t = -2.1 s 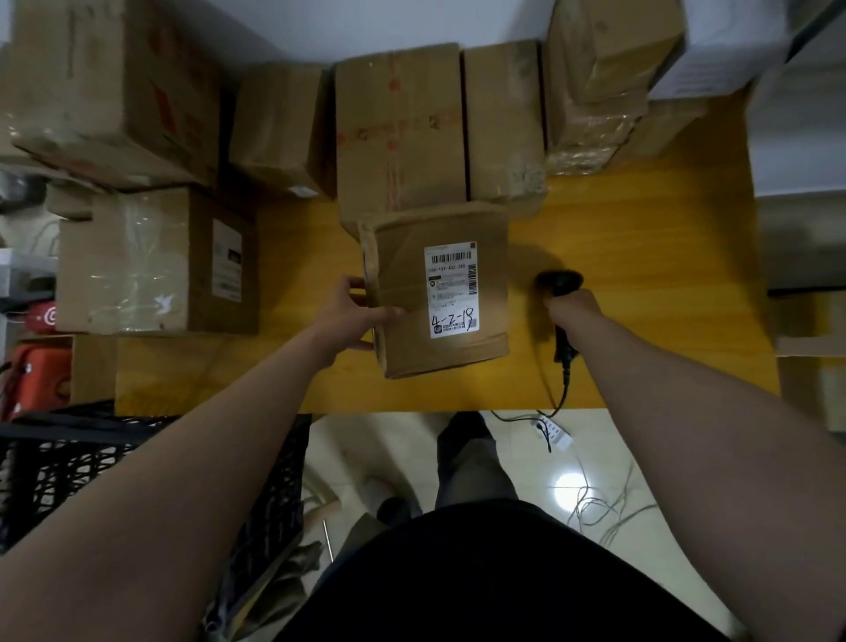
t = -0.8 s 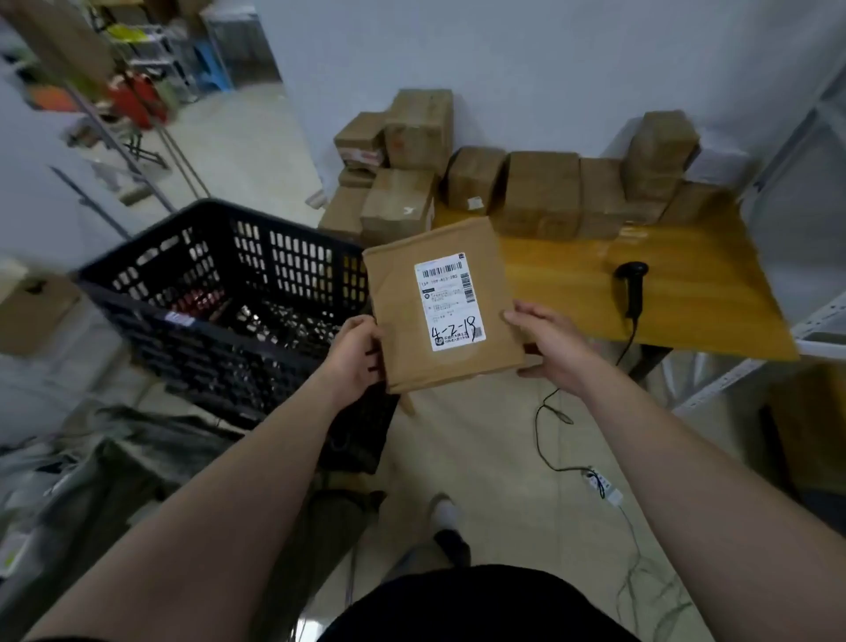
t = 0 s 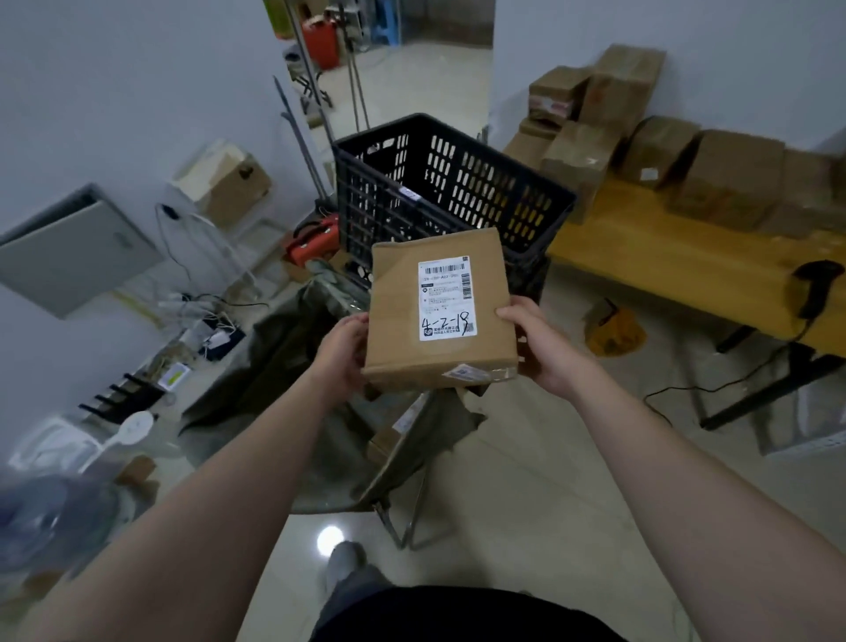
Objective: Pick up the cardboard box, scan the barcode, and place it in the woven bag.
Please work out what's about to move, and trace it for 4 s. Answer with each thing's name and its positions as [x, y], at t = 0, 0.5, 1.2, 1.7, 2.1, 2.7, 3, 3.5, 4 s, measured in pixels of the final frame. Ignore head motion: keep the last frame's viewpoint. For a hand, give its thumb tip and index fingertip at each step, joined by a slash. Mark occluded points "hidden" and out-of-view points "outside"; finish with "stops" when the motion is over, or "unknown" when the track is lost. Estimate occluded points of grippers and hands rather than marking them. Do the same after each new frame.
flat cardboard box with handwritten label: [440, 310] [319, 378] [348, 399] [342, 435] [353, 431] [354, 436] [351, 429] [346, 434] [346, 434]
left hand: [370, 333]/[381, 323] [250, 367]/[247, 370] [308, 362]/[311, 367] [312, 386]/[313, 391] [328, 396]/[328, 391] [331, 393]/[335, 411] [326, 397]/[327, 412] [328, 352]/[331, 358] [477, 319]/[484, 324]
right hand: [495, 312]/[493, 302] [326, 381]/[325, 379] [358, 379]/[359, 388] [363, 402]/[374, 414] [358, 401]/[377, 407] [361, 394]/[368, 414] [345, 389]/[355, 404] [344, 365]/[348, 362] [531, 345]/[533, 343]

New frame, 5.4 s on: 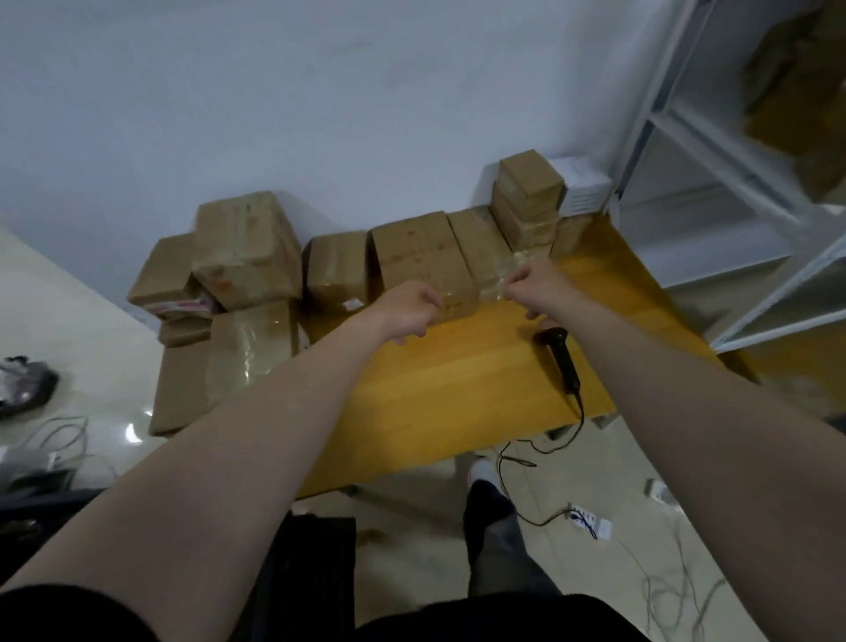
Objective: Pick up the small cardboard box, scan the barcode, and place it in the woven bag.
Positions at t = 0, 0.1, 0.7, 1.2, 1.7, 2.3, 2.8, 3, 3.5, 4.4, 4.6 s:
small cardboard box with 010 label: [531, 183] [531, 183] [528, 174] [501, 157] [451, 153] [482, 289] [485, 314] [452, 318] [370, 282] [385, 260] [424, 260]
black corded barcode scanner: [560, 355] [560, 355] [560, 355] [560, 355] [560, 355] [560, 355] [543, 351] [518, 324] [423, 248] [461, 234] [520, 250]
left hand: [438, 312]/[446, 305] [449, 278]/[457, 274] [476, 196]/[479, 197] [467, 180]/[464, 196] [450, 150]/[448, 170] [474, 293]/[468, 299] [477, 326]/[466, 326] [447, 334]/[436, 332] [379, 313]/[363, 307] [398, 288]/[386, 282] [431, 281]/[414, 278]
right hand: [502, 290]/[502, 288] [507, 256]/[504, 256] [521, 199]/[550, 181] [524, 148]/[531, 162] [488, 166]/[464, 180] [559, 305]/[564, 311] [538, 354]/[539, 349] [507, 329]/[506, 327] [394, 251]/[403, 258] [432, 235]/[442, 241] [501, 249]/[506, 253]

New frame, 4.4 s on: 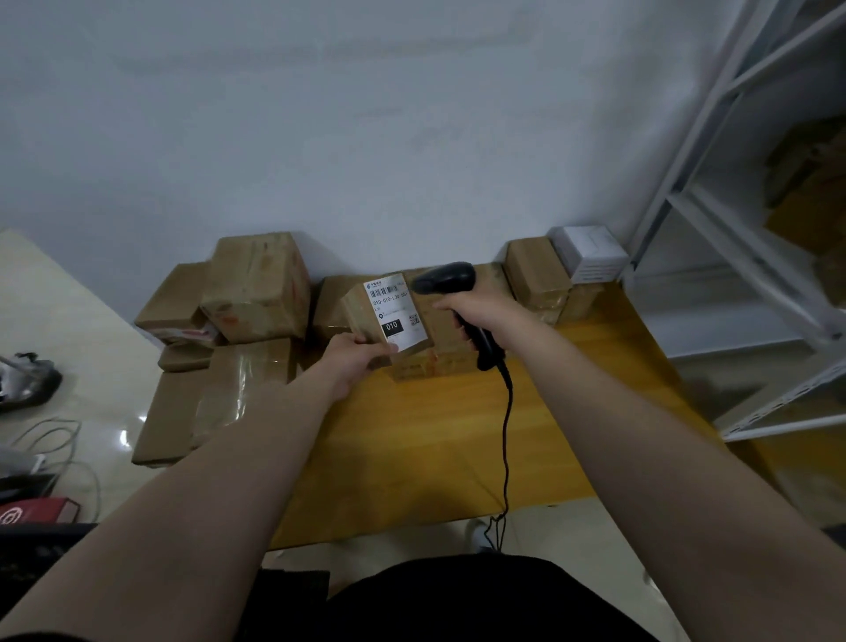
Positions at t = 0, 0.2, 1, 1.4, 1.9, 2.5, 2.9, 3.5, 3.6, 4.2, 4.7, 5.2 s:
small cardboard box with 010 label: [389, 318] [430, 317] [499, 361] [489, 374] [432, 520] outside outside outside outside outside outside outside
black corded barcode scanner: [465, 308] [527, 322] [574, 411] [574, 421] [575, 434] stops
left hand: [397, 350]/[386, 342] [432, 345]/[416, 339] [494, 388]/[475, 379] [484, 403]/[466, 397] [425, 572]/[414, 551] outside unknown
right hand: [435, 305]/[446, 313] [507, 320]/[511, 324] [565, 419]/[573, 420] [550, 385]/[551, 393] [451, 520]/[461, 509] outside outside outside outside outside outside outside

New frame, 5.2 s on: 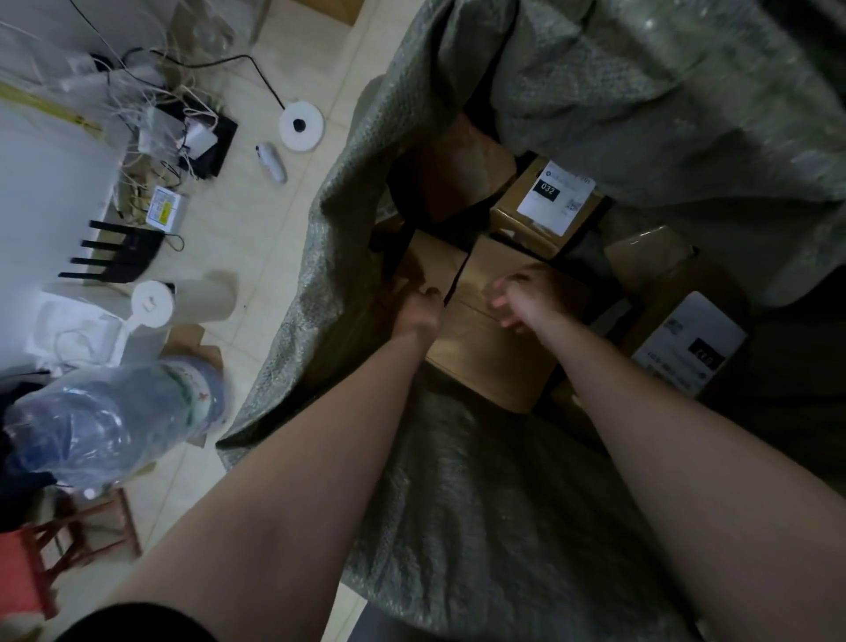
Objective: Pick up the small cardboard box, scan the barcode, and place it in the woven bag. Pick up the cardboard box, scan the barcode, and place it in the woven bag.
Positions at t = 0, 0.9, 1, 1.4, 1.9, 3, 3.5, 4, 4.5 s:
left hand: [424, 298]/[416, 295] outside unknown

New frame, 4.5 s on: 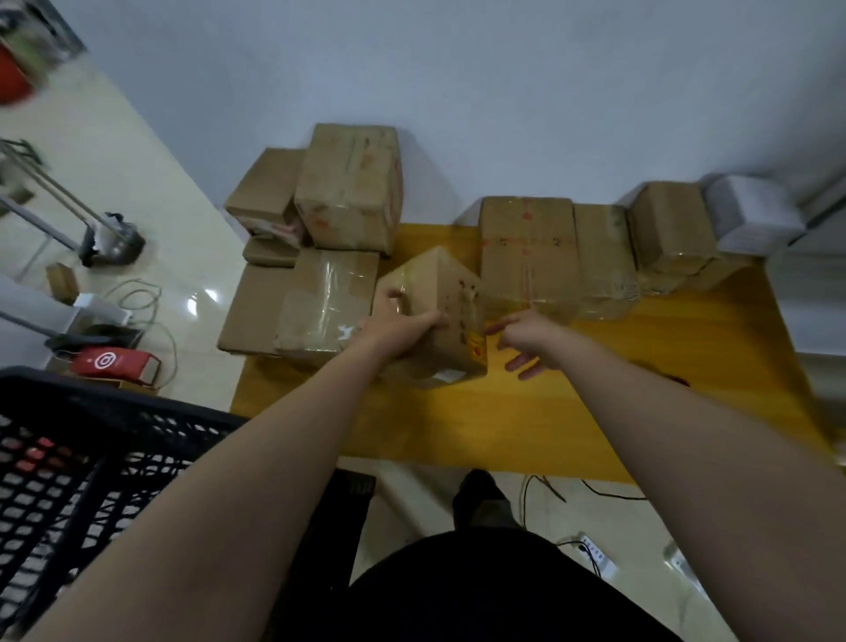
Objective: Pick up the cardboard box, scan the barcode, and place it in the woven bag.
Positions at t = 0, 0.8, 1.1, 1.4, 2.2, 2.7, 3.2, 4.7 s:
cardboard box with yellow sticker and 102 label: [431, 318] [424, 300] [459, 313] [513, 315] [569, 376] [517, 352] [440, 290] [572, 368]
black corded barcode scanner: [674, 381] hidden hidden hidden [670, 404] [637, 344] [578, 327] [657, 406]
left hand: [448, 316]/[401, 292] [372, 345]/[360, 304] [444, 327]/[409, 302] [512, 329]/[443, 292] [592, 363]/[536, 365] [534, 357]/[481, 349] [457, 313]/[401, 304] [583, 364]/[535, 351]
right hand: [504, 337]/[493, 333] [467, 319]/[471, 320] [480, 336]/[512, 316] [565, 316]/[576, 316] [658, 395]/[685, 400] [619, 336]/[617, 340] [537, 329]/[548, 337] [657, 405]/[658, 406]

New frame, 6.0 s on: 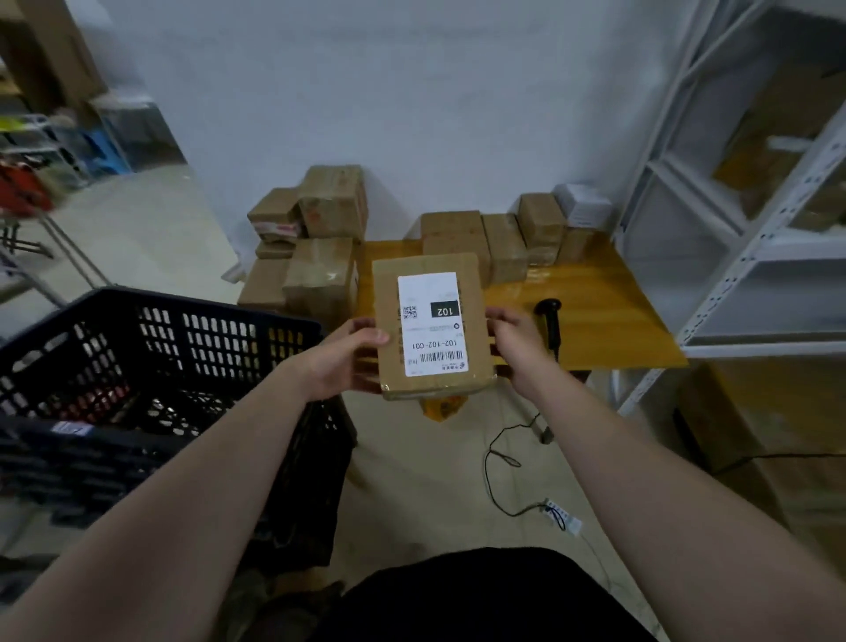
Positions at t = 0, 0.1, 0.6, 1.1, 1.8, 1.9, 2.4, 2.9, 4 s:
cardboard box with yellow sticker and 102 label: [432, 324] [439, 359] outside outside outside outside outside outside outside
left hand: [397, 344]/[388, 328] [397, 381]/[390, 355] outside/[274, 609] outside outside outside outside outside outside
right hand: [492, 328]/[475, 316] [501, 364]/[486, 347] [433, 609]/[420, 596] outside outside outside outside outside outside

